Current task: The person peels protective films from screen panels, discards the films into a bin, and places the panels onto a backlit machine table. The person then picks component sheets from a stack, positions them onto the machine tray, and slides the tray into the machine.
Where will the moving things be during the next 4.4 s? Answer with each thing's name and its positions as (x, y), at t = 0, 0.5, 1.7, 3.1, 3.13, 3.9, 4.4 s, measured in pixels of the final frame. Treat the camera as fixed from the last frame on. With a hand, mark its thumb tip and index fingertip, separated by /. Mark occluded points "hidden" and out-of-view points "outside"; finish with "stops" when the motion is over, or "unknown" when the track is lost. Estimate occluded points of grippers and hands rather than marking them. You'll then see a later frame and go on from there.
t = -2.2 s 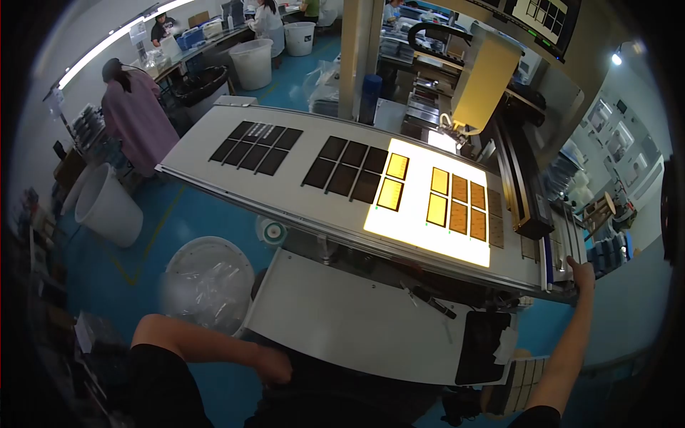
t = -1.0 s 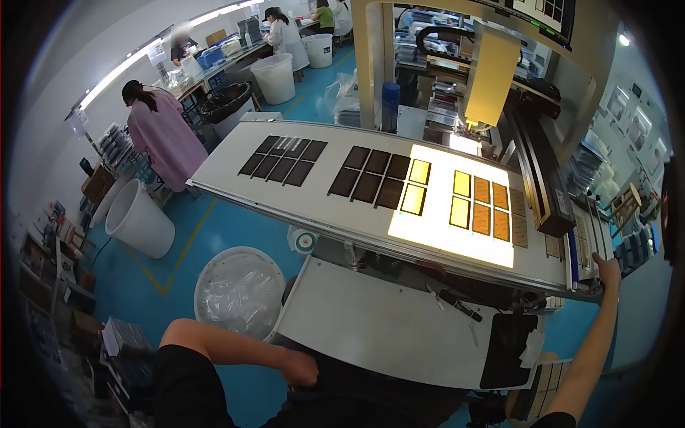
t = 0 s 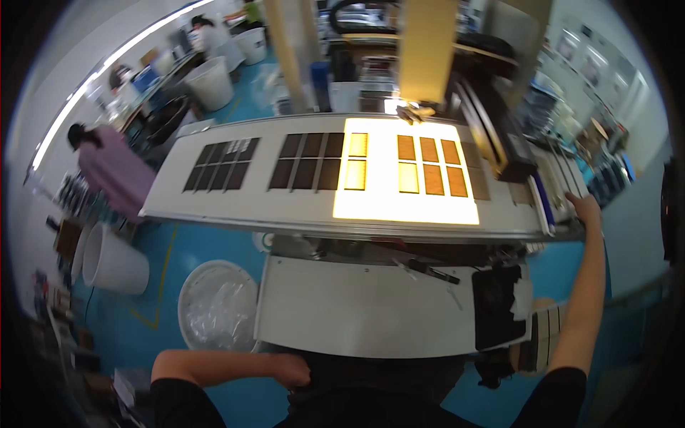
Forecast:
right hand: (568, 194)/(584, 201) (568, 191)/(582, 211) (568, 192)/(582, 209) (568, 194)/(582, 207) (567, 194)/(581, 206) (573, 185)/(583, 204) (582, 186)/(586, 199)

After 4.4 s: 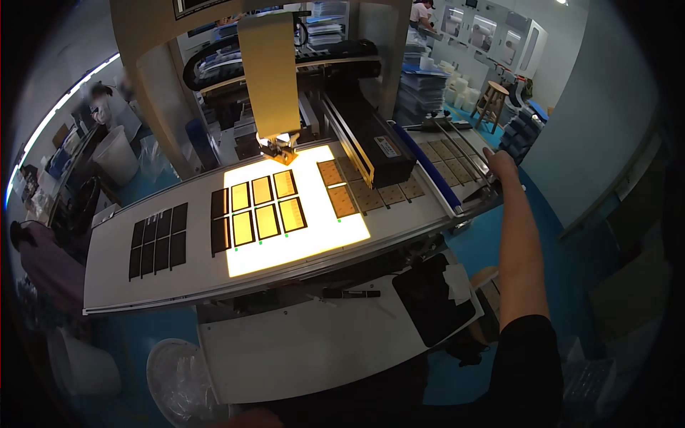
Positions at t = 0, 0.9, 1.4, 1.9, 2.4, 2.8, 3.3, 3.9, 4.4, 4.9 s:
brown eight-panel component sheet: (451, 160) (451, 160) (452, 162) (463, 161) (571, 166) (540, 272) (510, 297) (511, 296) (504, 301) (504, 301)
right hand: (485, 153)/(494, 163) (474, 164)/(494, 170) (480, 160)/(494, 165) (504, 159)/(508, 163) (590, 167)/(592, 169) (575, 257)/(570, 259) (542, 286)/(540, 291) (540, 287)/(541, 293) (533, 227)/(542, 225) (465, 159)/(488, 159)

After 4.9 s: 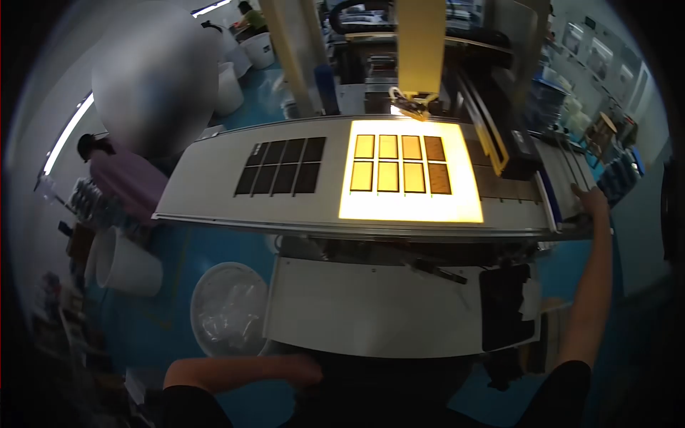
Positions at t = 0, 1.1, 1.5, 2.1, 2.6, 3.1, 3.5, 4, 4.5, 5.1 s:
right hand: (576, 183)/(594, 192) (576, 186)/(594, 194) (575, 186)/(594, 192) (577, 184)/(589, 192) (578, 180)/(588, 189) (579, 176)/(589, 180) (582, 178)/(592, 178) (573, 185)/(591, 195) (575, 181)/(592, 204) (574, 182)/(593, 197)

